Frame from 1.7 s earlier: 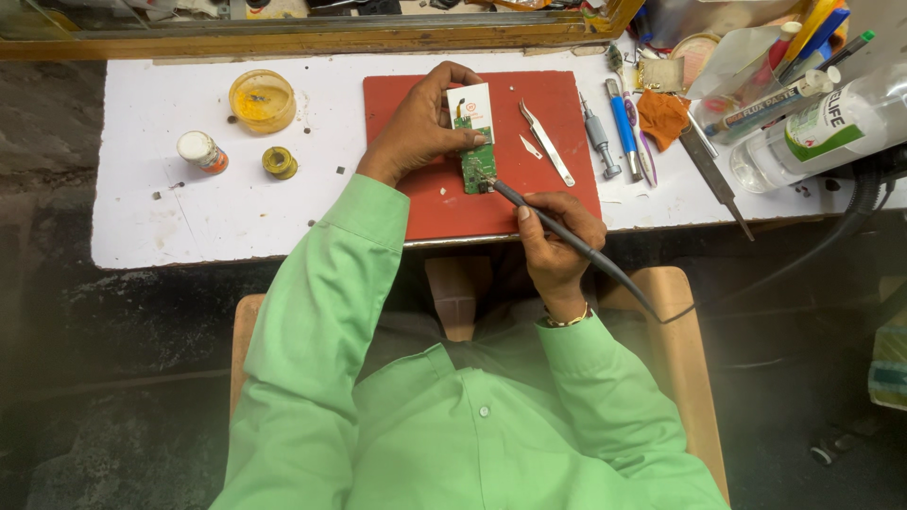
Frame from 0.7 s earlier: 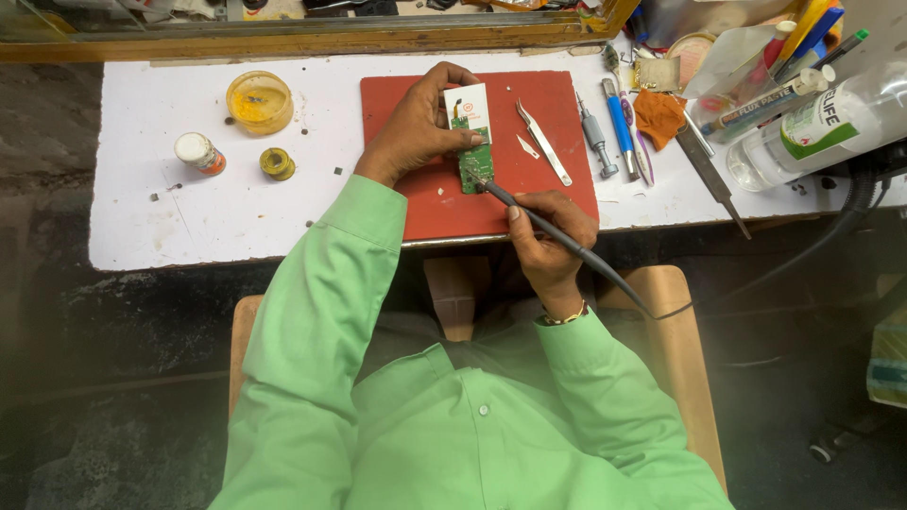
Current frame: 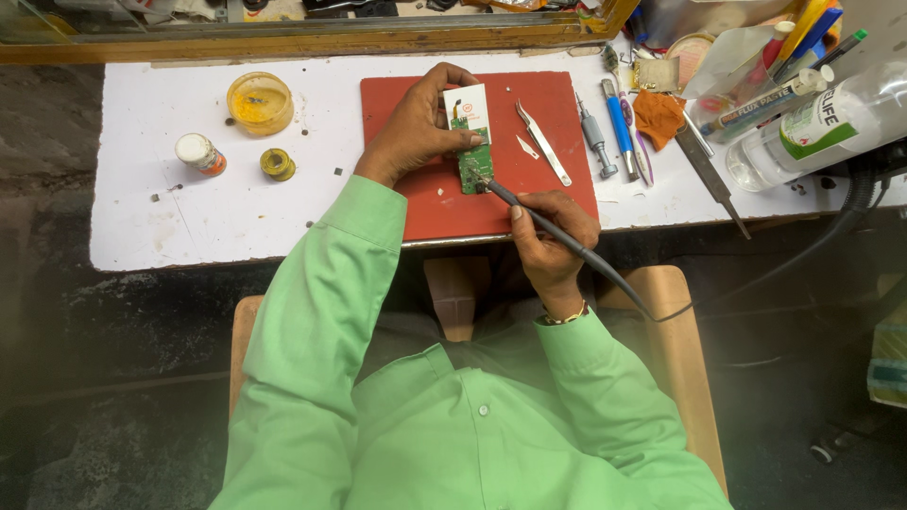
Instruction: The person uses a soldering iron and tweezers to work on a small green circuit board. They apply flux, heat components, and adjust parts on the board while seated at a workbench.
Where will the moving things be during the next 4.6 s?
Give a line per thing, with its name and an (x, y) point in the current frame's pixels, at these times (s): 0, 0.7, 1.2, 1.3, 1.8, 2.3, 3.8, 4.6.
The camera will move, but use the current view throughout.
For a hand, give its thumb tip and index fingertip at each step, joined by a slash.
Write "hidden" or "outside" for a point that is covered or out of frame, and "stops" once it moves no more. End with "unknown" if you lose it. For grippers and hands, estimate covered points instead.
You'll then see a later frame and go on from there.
black corded soldering iron: (539, 220) (536, 222) (536, 222) (536, 222) (536, 222) (536, 222) (536, 222) (609, 142)
left hand: (480, 140)/(474, 89) (476, 141)/(472, 90) (476, 142)/(470, 90) (475, 142)/(469, 91) (476, 144)/(470, 92) (474, 143)/(468, 93) (474, 144)/(468, 94) (461, 129)/(459, 89)
right hand: (518, 203)/(523, 199) (515, 208)/(519, 203) (514, 208)/(519, 202) (516, 207)/(520, 202) (517, 207)/(521, 203) (518, 207)/(522, 203) (515, 208)/(519, 202) (608, 141)/(609, 139)

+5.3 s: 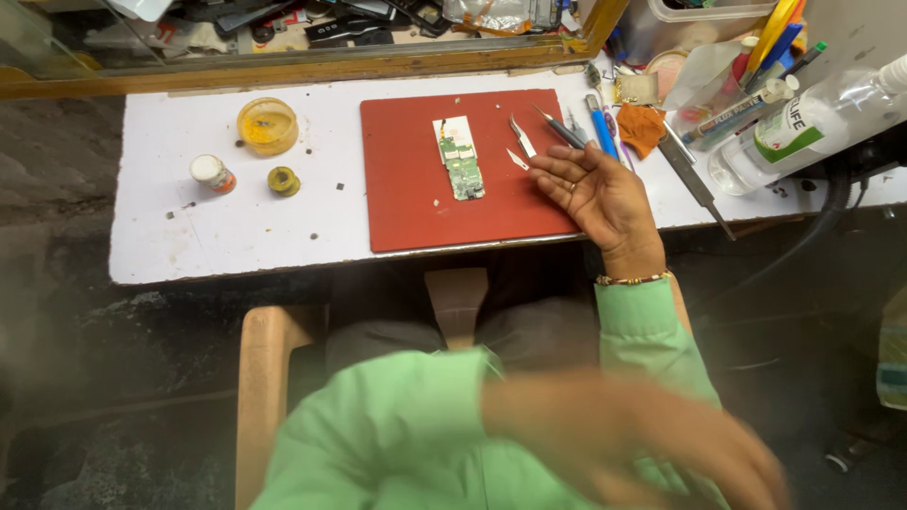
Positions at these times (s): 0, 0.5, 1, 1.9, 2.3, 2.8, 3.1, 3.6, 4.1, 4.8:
small scalpel blade: (517, 160) (517, 160) (514, 157) (527, 189) (504, 202) (546, 186) (517, 169) stops
small paste jar with orange label: (217, 177) (217, 177) (217, 177) (217, 177) (217, 177) (209, 177) (172, 187) (369, 226) (417, 276) (381, 225)
white round jar cap: (206, 167) (206, 167) (206, 167) (206, 167) (206, 167) (203, 169) (167, 175) (378, 224) (429, 266) (688, 185)
right hand: (592, 143)/(557, 152) (542, 179)/(541, 170) (519, 163)/(525, 162) (535, 179)/(533, 184) (514, 187)/(515, 185) (524, 164)/(524, 160) (517, 177)/(517, 172) (523, 181)/(527, 172) (432, 269)/(427, 252) (668, 193)/(699, 172)

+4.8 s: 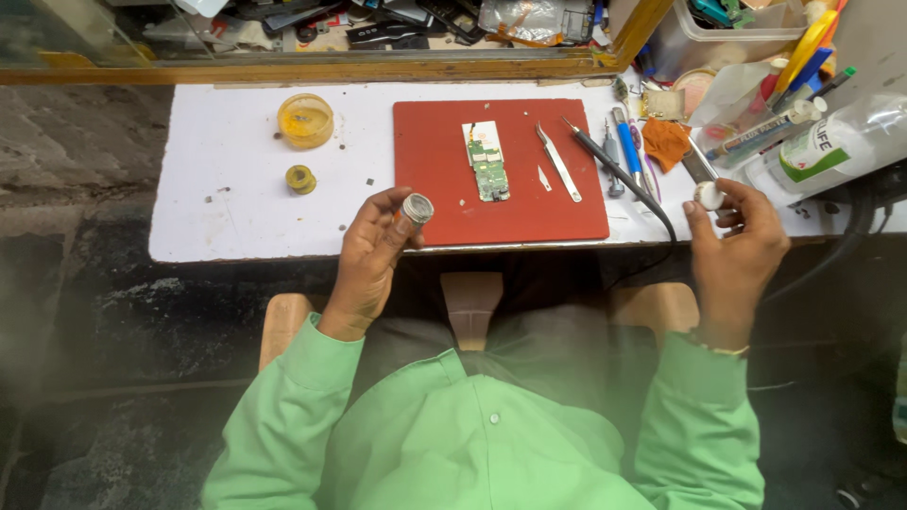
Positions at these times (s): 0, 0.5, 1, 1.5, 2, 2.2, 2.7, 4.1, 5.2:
small scalpel blade: (544, 178) (544, 178) (541, 175) (544, 173) (495, 208) (483, 211) (478, 215) (484, 218) (511, 200)
small paste jar with orange label: (412, 215) (415, 203) (444, 196) (451, 206) (453, 211) (456, 212) (457, 215) (453, 214) (233, 177)
white round jar cap: (709, 195) (700, 200) (691, 205) stops
left hand: (407, 220)/(410, 195) (422, 223)/(416, 185) (450, 214)/(446, 181) (462, 218)/(459, 189) (461, 220)/(460, 195) (464, 220)/(463, 193) (454, 224)/(464, 199) (454, 225)/(458, 198) (255, 179)/(224, 174)
right hand: (687, 205)/(719, 185) (649, 203)/(667, 188) (544, 183)/(552, 191) (553, 175)/(558, 176) (510, 218)/(505, 205) (496, 223)/(493, 206) (490, 220)/(489, 214) (503, 219)/(499, 217) (521, 205)/(522, 198)

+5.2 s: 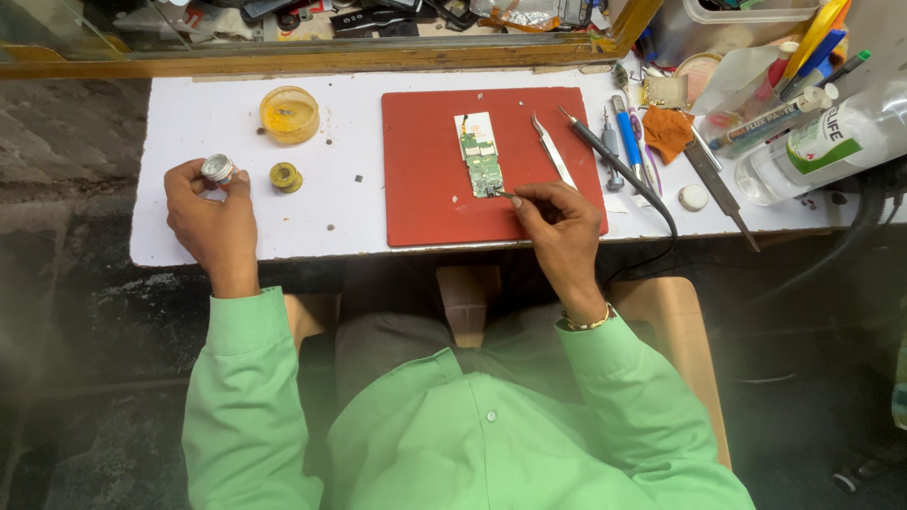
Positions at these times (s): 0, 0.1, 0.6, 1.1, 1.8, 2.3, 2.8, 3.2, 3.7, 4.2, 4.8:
small scalpel blade: (506, 194) (506, 194) (497, 179) stops
left hand: (241, 174)/(209, 170) (245, 176)/(211, 171) (292, 175)/(232, 138) (479, 142)/(461, 111) (479, 155)/(463, 127) (479, 146)/(464, 134) (475, 130)/(469, 127) (481, 141)/(475, 113) stops
right hand: (517, 198)/(518, 191) (516, 198)/(517, 191) (507, 181)/(507, 175) (502, 175)/(501, 168) (501, 175)/(502, 170) (505, 176)/(505, 171) stops

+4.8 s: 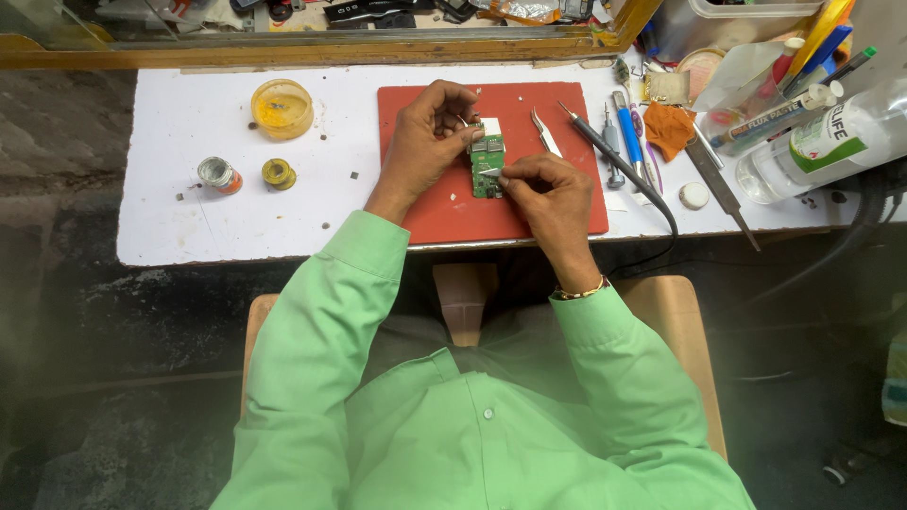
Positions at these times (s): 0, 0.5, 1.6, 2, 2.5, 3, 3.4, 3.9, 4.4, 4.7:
small scalpel blade: (490, 173) (494, 172) (498, 182) (495, 180) (499, 180) (502, 177) (491, 173) (497, 173) (500, 168) (532, 155)
right hand: (505, 178)/(505, 170) (508, 178)/(509, 171) (509, 180)/(509, 175) (508, 178)/(508, 173) (511, 179)/(509, 173) (511, 175)/(511, 172) (508, 179)/(507, 174) (509, 180)/(507, 176) (517, 175)/(517, 170) (545, 166)/(548, 156)

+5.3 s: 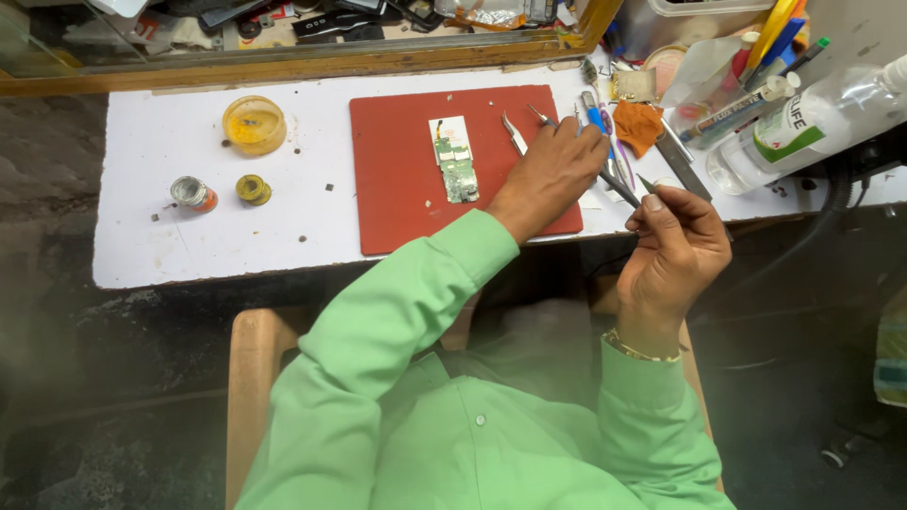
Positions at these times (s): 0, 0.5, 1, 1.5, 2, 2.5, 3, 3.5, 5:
black corded soldering iron: (595, 167) (602, 152) (361, 188) (375, 181) (380, 182) (379, 182) (372, 180) stops
small scalpel blade: (646, 186) (655, 242) (567, 205) (470, 180) stops
left hand: (587, 168)/(596, 152) (589, 156)/(600, 137) (373, 180)/(373, 176) (392, 176)/(393, 168) (400, 180)/(402, 172) (400, 181)/(400, 172) (387, 175)/(388, 169) stops
right hand: (655, 198)/(666, 190) (664, 254)/(680, 245) (580, 215)/(589, 199) (482, 185)/(480, 175) (478, 183)/(478, 177) (474, 184)/(474, 177) (473, 187)/(473, 177) (477, 187)/(475, 179) (483, 187)/(476, 179)

